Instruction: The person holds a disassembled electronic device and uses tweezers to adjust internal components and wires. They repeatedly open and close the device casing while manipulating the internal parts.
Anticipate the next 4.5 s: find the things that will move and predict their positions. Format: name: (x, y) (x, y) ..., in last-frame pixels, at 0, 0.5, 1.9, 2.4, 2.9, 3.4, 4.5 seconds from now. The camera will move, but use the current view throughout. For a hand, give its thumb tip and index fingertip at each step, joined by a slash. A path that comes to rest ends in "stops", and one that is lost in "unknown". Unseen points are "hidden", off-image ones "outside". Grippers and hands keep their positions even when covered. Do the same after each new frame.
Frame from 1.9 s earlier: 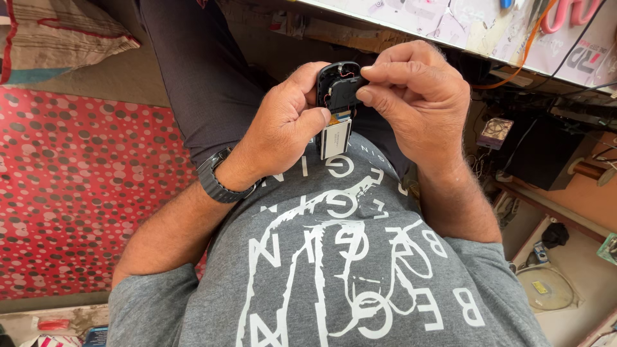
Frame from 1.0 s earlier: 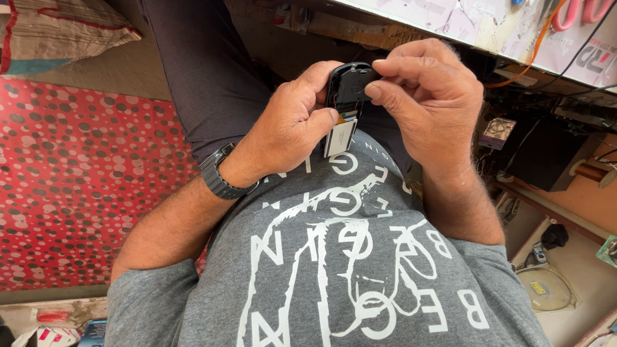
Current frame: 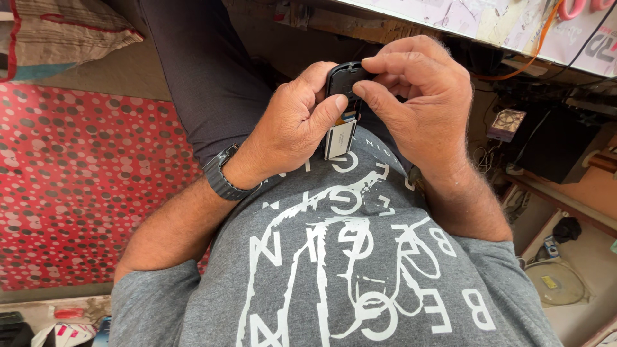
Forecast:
small black plastic cover plate: (346, 83) (348, 79) (356, 81) (393, 83) (386, 131) (383, 129) (373, 130)
left hand: (344, 99)/(352, 80) (339, 90)/(351, 82) (338, 91)/(347, 88) (320, 77)/(350, 77) (329, 102)/(350, 73) stops
right hand: (358, 85)/(370, 69) (370, 77)/(367, 53) (361, 107)/(373, 54) (393, 98)/(407, 79) (386, 132)/(370, 106) (383, 130)/(360, 99) (386, 128)/(362, 91)

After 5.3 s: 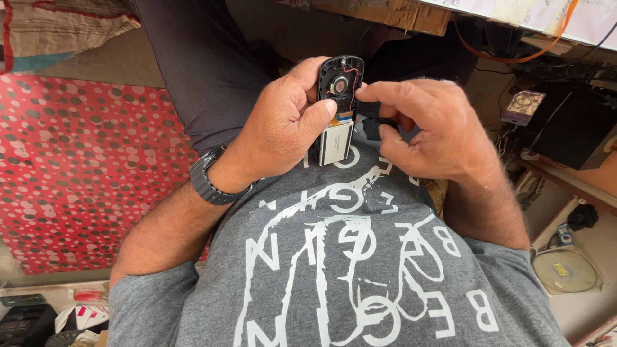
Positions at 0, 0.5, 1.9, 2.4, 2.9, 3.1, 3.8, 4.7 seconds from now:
opened black device with silver battery: (338, 110) (335, 107) (341, 96) (335, 96) (335, 89) stops
small black plastic cover plate: (376, 128) outside outside stops
metal tweezers: hidden hidden hidden (443, 100) (433, 99) (428, 96) (425, 102) (418, 102)
left hand: (331, 107)/(349, 73) (328, 96)/(347, 69) (331, 83)/(355, 54) (329, 76)/(347, 57) (328, 76)/(341, 49) (330, 76)/(342, 46) (327, 76)/(340, 49) (329, 79)/(337, 52)
right hand: (389, 124)/(365, 90) outside unknown

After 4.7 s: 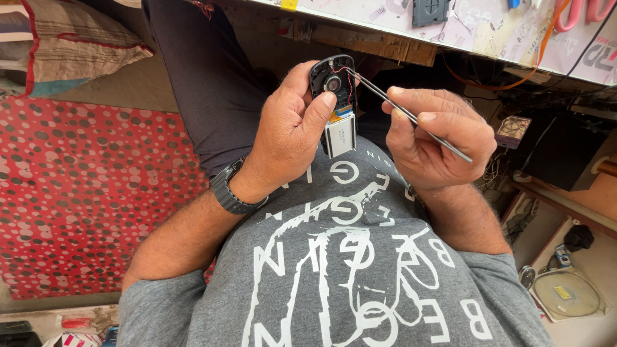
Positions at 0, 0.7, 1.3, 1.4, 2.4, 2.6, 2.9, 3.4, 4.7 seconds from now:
opened black device with silver battery: (336, 106) (335, 104) (325, 108) stops
metal tweezers: (411, 117) (397, 118) (406, 121) (411, 122) (395, 127) (395, 126) (392, 125) (382, 129) (386, 130)
left hand: (331, 97)/(339, 73) (332, 93)/(340, 73) (319, 76)/(328, 83) (318, 76)/(328, 82) (314, 76)/(323, 80) (314, 74)/(323, 79) (314, 75)/(324, 77) (314, 75)/(322, 82) (314, 74)/(322, 83)
right hand: (393, 114)/(437, 111) (379, 115)/(415, 114) (392, 120)/(431, 114) (394, 122)/(435, 114) (382, 124)/(416, 119) (382, 123)/(416, 117) (378, 125)/(412, 119) (367, 127)/(401, 125) (377, 133)/(409, 126)

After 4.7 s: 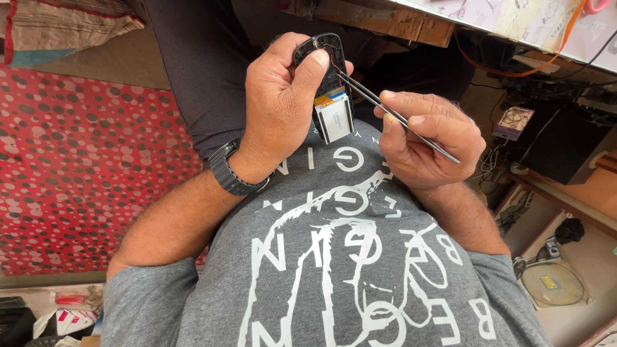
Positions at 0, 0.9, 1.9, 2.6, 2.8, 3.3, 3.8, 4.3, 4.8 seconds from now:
opened black device with silver battery: (328, 88) (328, 89) (328, 95) (333, 101) (334, 108) (340, 105) (334, 104) (336, 103) (332, 94)
metal tweezers: (397, 117) (397, 121) (388, 100) (404, 99) (459, 93) (478, 60) (395, 85) (449, 22) outside
left hand: (321, 52)/(330, 63) (333, 59)/(331, 64) (334, 66)/(333, 70) (330, 65)/(345, 71) (332, 76)/(344, 83) (340, 77)/(342, 85) (335, 88)/(337, 91) (331, 89)/(343, 82) (317, 79)/(340, 62)
right hand: (387, 119)/(423, 112) (382, 118)/(417, 116) (376, 99)/(411, 91) (390, 95)/(431, 89) (468, 86)/(489, 66) (496, 45)/(481, 35) (346, 90)/(355, 71) (351, 88)/(359, 60) outside

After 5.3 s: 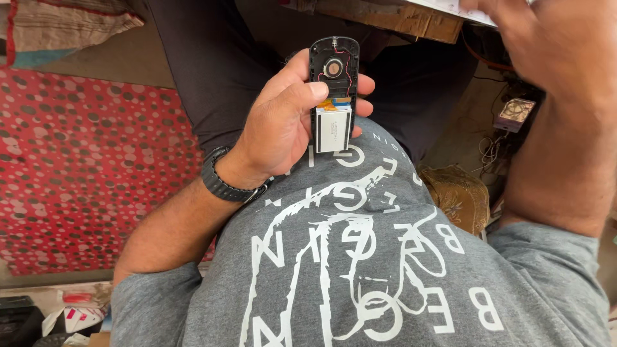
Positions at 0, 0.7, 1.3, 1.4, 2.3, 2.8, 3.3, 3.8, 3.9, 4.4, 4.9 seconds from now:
opened black device with silver battery: (334, 94) (318, 92) (328, 97) (331, 100) (334, 102) (339, 103) (340, 106) (337, 106) (336, 106) (340, 105) (340, 102)
small black plastic cover plate: (401, 26) (351, 83) (363, 72) (354, 70) (340, 71) (345, 76) (344, 79) (342, 74) (341, 73) (345, 72) (346, 69)
metal tweezers: outside (527, 1) stops
left hand: (320, 87)/(346, 62) (330, 78)/(330, 68) (316, 70)/(339, 75) (314, 68)/(346, 80) (332, 80)/(348, 72) (336, 85)/(354, 79) (340, 86)/(352, 83) (333, 74)/(350, 79) (333, 72)/(348, 78) (335, 77)/(343, 84) (332, 80)/(351, 69)
right hand: (474, 2)/(474, 6) (362, 86)/(375, 68) (361, 87)/(378, 57) (352, 85)/(371, 59) (339, 92)/(345, 71) (357, 84)/(362, 53) (355, 85)/(357, 69) (359, 72)/(354, 53) (356, 69)/(355, 54) (351, 74)/(356, 51) (354, 85)/(361, 39)

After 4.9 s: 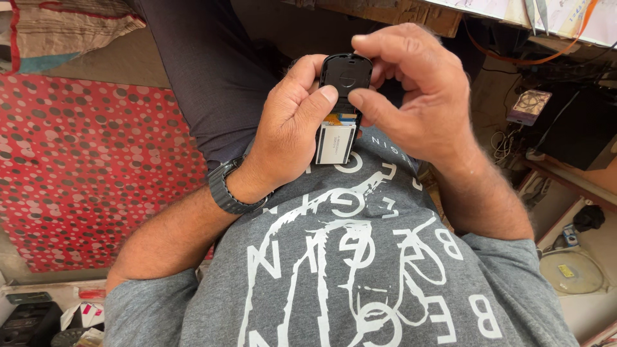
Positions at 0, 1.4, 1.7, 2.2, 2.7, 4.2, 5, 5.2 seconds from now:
opened black device with silver battery: (340, 109) (335, 110) (329, 105) (329, 105) (326, 106) (327, 108) (336, 106) (335, 107)
small black plastic cover plate: (346, 77) (366, 62) (384, 59) (371, 63) (364, 64) (348, 96) (345, 90) (343, 87)
left hand: (332, 87)/(352, 75) (333, 83)/(346, 78) (325, 76)/(339, 72) (318, 86)/(338, 75) (317, 87)/(339, 73) (332, 86)/(337, 83) (325, 109)/(345, 75) (329, 105)/(347, 76)
right hand: (354, 92)/(361, 46) (387, 69)/(388, 57) (400, 81)/(401, 26) (397, 54)/(385, 38) (393, 58)/(380, 42) (359, 96)/(362, 99) (362, 85)/(368, 70) (361, 83)/(365, 73)

